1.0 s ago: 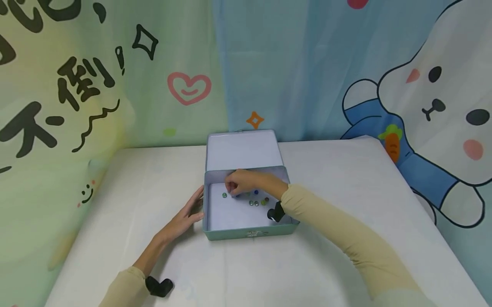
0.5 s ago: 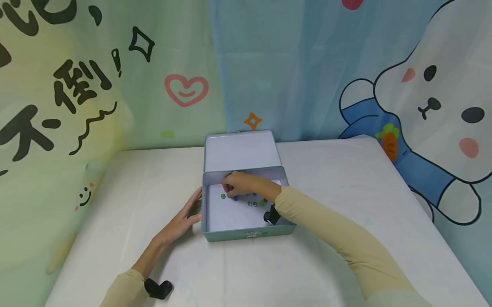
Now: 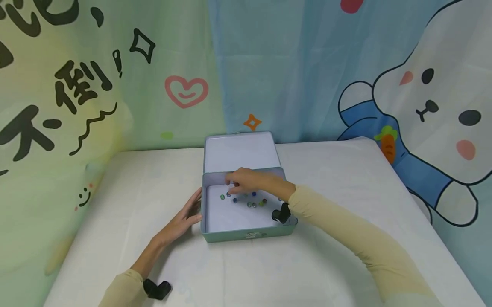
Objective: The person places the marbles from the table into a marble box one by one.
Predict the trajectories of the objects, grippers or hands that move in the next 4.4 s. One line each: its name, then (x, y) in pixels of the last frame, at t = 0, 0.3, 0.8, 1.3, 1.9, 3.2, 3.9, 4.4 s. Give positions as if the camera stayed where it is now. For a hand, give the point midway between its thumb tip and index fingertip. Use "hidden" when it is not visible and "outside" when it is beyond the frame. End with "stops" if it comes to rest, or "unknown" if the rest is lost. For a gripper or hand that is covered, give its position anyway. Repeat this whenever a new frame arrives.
blue glass marble: hidden (298, 215) (298, 215) hidden hidden (244, 179) (218, 204) (215, 204)
right hand: (235, 189) (259, 178) (301, 204) (302, 217) (300, 218) (249, 182) (226, 205) (222, 205)

